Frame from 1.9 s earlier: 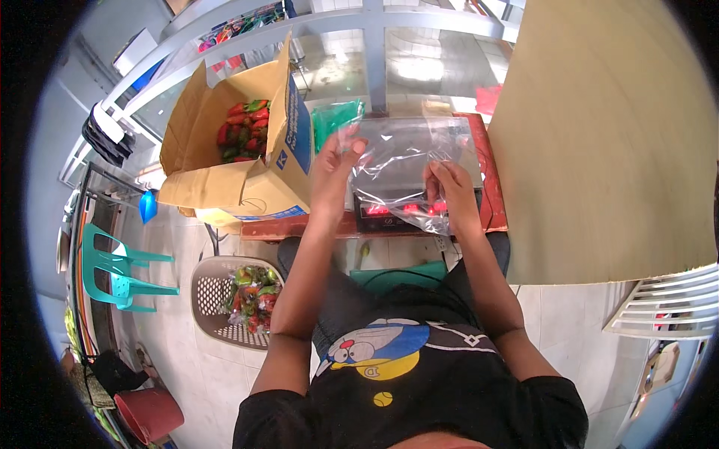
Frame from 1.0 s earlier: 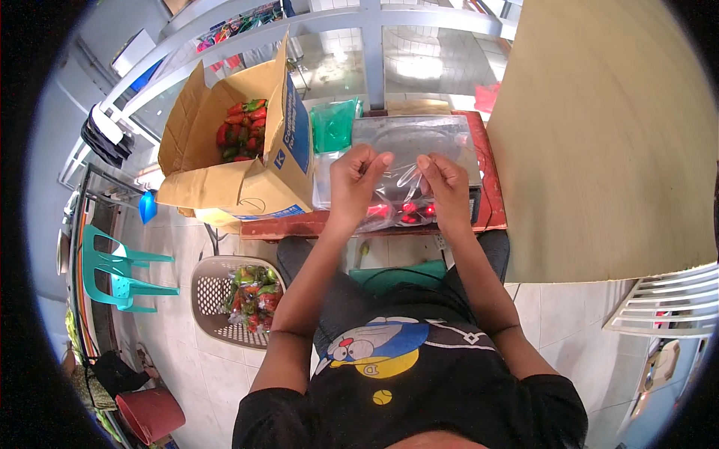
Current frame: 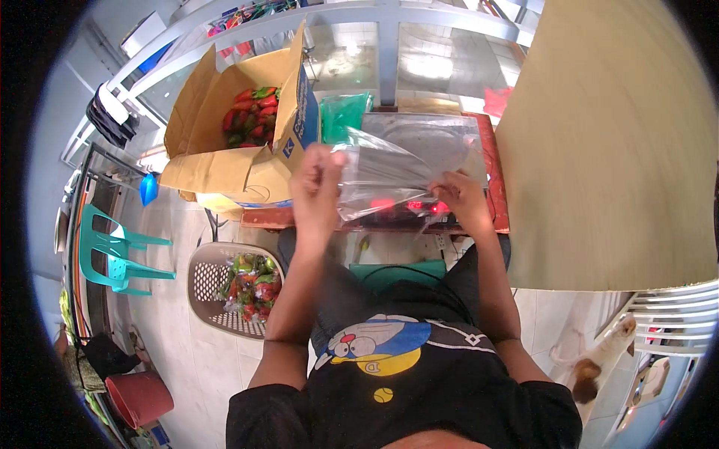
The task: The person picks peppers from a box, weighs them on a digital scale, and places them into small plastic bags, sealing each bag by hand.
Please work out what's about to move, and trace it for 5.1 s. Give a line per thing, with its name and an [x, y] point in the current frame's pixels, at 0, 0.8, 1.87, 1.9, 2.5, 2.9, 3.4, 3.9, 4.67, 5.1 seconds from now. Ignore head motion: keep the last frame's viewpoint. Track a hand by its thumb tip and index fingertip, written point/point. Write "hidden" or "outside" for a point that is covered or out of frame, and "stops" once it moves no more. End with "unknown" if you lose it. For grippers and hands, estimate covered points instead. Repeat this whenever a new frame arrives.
clear plastic bag: [384, 180] [401, 182] [406, 205] [403, 207] [400, 221] [407, 220] [411, 215] [423, 210] [431, 216] [405, 221]
left hand: [342, 157]/[340, 173] [313, 206]/[316, 215] [381, 179]/[377, 188] [381, 179]/[377, 187] [386, 185]/[373, 195] [398, 187]/[391, 194] [394, 184]/[385, 188] [393, 183]/[392, 183] [425, 195]/[410, 193] [405, 180]/[399, 181]
right hand: [435, 191]/[433, 188] [480, 159]/[485, 145] [413, 185]/[408, 179] [415, 183]/[410, 180] [423, 170]/[419, 180] [427, 168]/[423, 186] [428, 170]/[426, 188] [462, 161]/[452, 182] [462, 181]/[462, 173] [432, 182]/[436, 189]

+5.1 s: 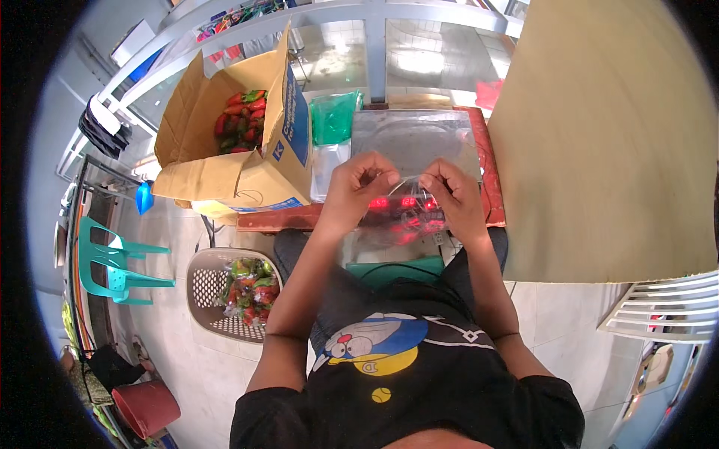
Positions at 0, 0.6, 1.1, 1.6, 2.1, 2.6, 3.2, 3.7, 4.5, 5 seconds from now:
clear plastic bag: [399, 219] [408, 206] [415, 201] [417, 212] [405, 223] [399, 226] [406, 221] [372, 243] [416, 217] [388, 224]
left hand: [398, 178]/[392, 179] [393, 168]/[390, 170] [404, 167]/[393, 176] [411, 178]/[400, 183] [400, 176]/[390, 186] [400, 202]/[396, 199] [377, 188]/[384, 184] [367, 188]/[385, 182] [389, 214]/[399, 211] [353, 209]/[365, 213]
right hand: [425, 179]/[429, 186] [432, 176]/[433, 180] [432, 181]/[435, 185] [424, 186]/[425, 186] [406, 196]/[411, 196] [417, 183]/[415, 191] [440, 191]/[432, 199] [424, 193]/[417, 203] [455, 187]/[439, 200] [441, 218]/[423, 213]

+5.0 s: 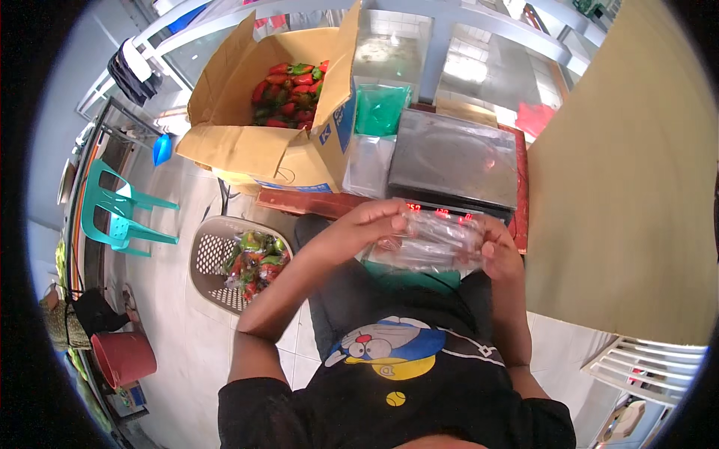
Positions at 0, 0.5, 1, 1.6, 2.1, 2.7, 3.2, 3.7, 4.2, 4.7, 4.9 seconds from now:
clear plastic bag: [433, 239] [432, 231] [435, 220] [442, 215] [437, 211] [434, 211] [438, 221] [456, 236] [455, 250] [457, 244] [457, 241]
slim red pepper: hidden hidden hidden hidden hidden hidden hidden [267, 76] [438, 151] hidden hidden
orange-red pepper: hidden hidden hidden hidden hidden hidden hidden [271, 41] [462, 123] [459, 146] [453, 141]
long green pepper: hidden hidden hidden hidden hidden hidden hidden [292, 46] [482, 146] [465, 155] [464, 154]
small green pepper: hidden hidden hidden hidden hidden hidden hidden [263, 66] [458, 136] hidden hidden
left hand: [402, 218]/[411, 223] [312, 37]/[317, 37] [333, 89]/[327, 87] [331, 77]/[327, 89] [322, 75]/[320, 88] [328, 96]/[324, 98] [321, 103]/[319, 100] [282, 54]/[288, 47] [463, 151]/[467, 125] [463, 162]/[463, 133] [459, 149]/[455, 134]
right hand: [485, 243]/[466, 233] [455, 241]/[458, 240] [453, 229]/[451, 231] [460, 223]/[460, 228] [457, 219]/[456, 223] [452, 218]/[455, 225] [454, 229]/[456, 231] [476, 247]/[473, 245] [474, 260]/[474, 259] [475, 255]/[473, 252] [476, 252]/[472, 250]

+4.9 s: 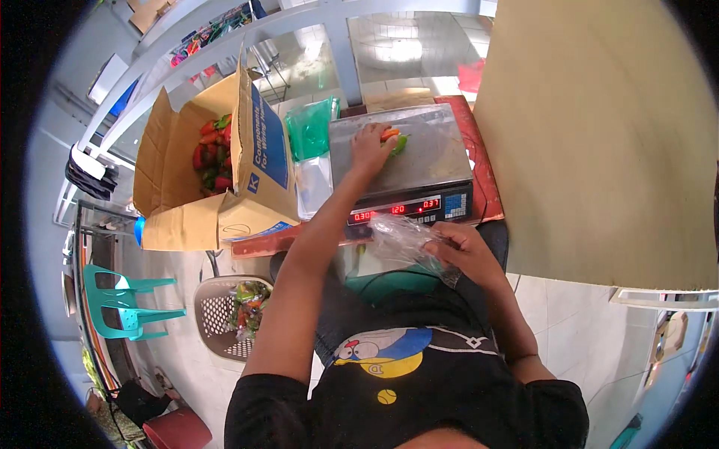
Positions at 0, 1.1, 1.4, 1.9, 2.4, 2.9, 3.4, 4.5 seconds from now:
clear plastic bag: [408, 241] [392, 250] [399, 240] [386, 239] [381, 237] [376, 238] [389, 249] [402, 229]
left hand: [398, 139]/[389, 126] [352, 131]/[335, 116] [384, 135]/[378, 120] [204, 96]/[215, 83] [243, 169]/[245, 173] [242, 149]/[249, 149] [205, 154]/[215, 135] [355, 253]/[354, 245]
right hand: [429, 247]/[428, 245] [410, 250]/[417, 252] [418, 245]/[424, 247] [402, 242]/[406, 243] [398, 237]/[404, 240] [393, 240]/[401, 242] [409, 250]/[418, 252] [426, 228]/[426, 230]

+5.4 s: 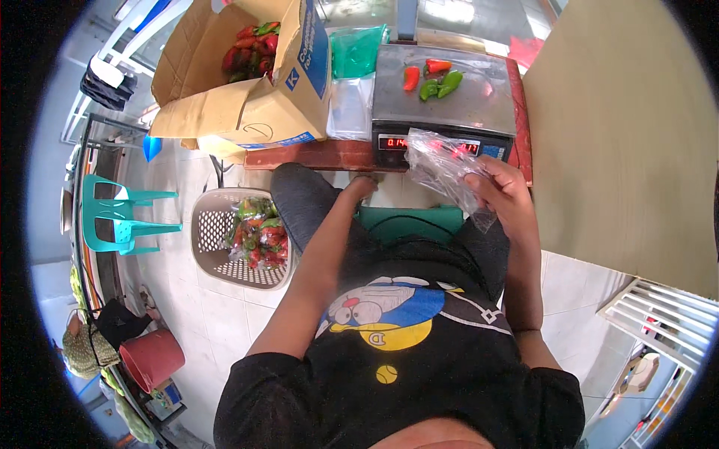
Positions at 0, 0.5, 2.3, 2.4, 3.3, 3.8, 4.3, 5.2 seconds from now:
clear plastic bag: [444, 168] [438, 171] [420, 158] [422, 158] [431, 160] [433, 169] [457, 177] [412, 219]
green pepper: hidden hidden hidden hidden hidden outside [440, 75] [437, 72]
small red pepper: hidden hidden hidden hidden hidden [290, 33] [423, 92] [372, 136]
left hand: [369, 191]/[375, 185] [373, 197]/[372, 195] [271, 81]/[278, 88] [271, 74]/[278, 79] [250, 45]/[265, 60] [316, 2]/outside [432, 75]/[428, 69] [364, 119]/[375, 120]
right hand: [470, 179]/[468, 179] [464, 181]/[461, 184] [441, 161]/[445, 169] [441, 162]/[448, 171] [447, 167]/[452, 173] [452, 174]/[456, 178] [474, 186]/[473, 189] [432, 226]/[436, 214]

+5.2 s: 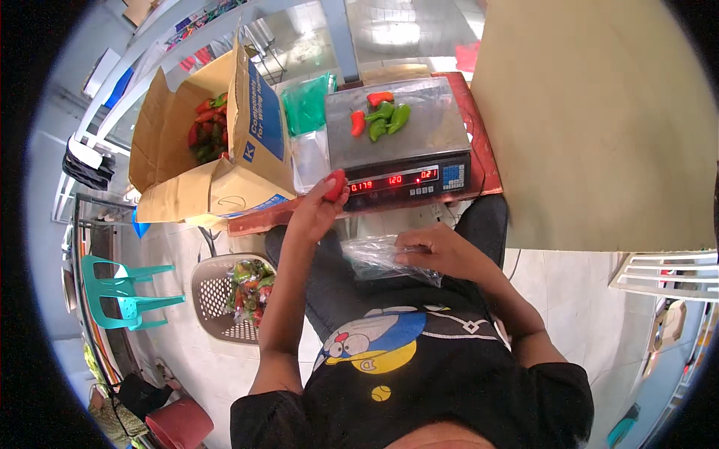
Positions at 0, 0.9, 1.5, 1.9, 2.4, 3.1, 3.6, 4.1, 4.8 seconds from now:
clear plastic bag: [382, 258] [358, 232] [347, 197] [365, 167] [356, 158] [363, 125] [396, 119] [388, 129] [358, 114]
long green pepper: [399, 118] [399, 118] [394, 123] hidden hidden [417, 171] [420, 148] [396, 138] [362, 125]
small green pepper: [377, 129] [377, 129] [382, 131] [381, 132] [381, 130] [389, 167] [394, 132] [377, 137] [341, 147]
green pepper: [382, 111] [382, 111] [383, 111] [388, 109] [382, 114] [388, 147] [405, 125] [384, 127] [338, 134]
left hand: [323, 172]/[336, 170] [355, 215]/[360, 202] [329, 198]/[326, 195] [346, 169]/[340, 170] [341, 161]/[336, 146] [373, 132]/[373, 126] [392, 160]/[393, 150] [376, 131]/[380, 139] [320, 80]/[330, 89]
right hand: [401, 260]/[404, 249] [369, 224]/[361, 215] [385, 141]/[376, 113] [383, 139]/[384, 114] [386, 137]/[383, 113] [396, 137]/[394, 151] [431, 117]/[410, 117] [403, 117]/[388, 118] [353, 129]/[347, 119]

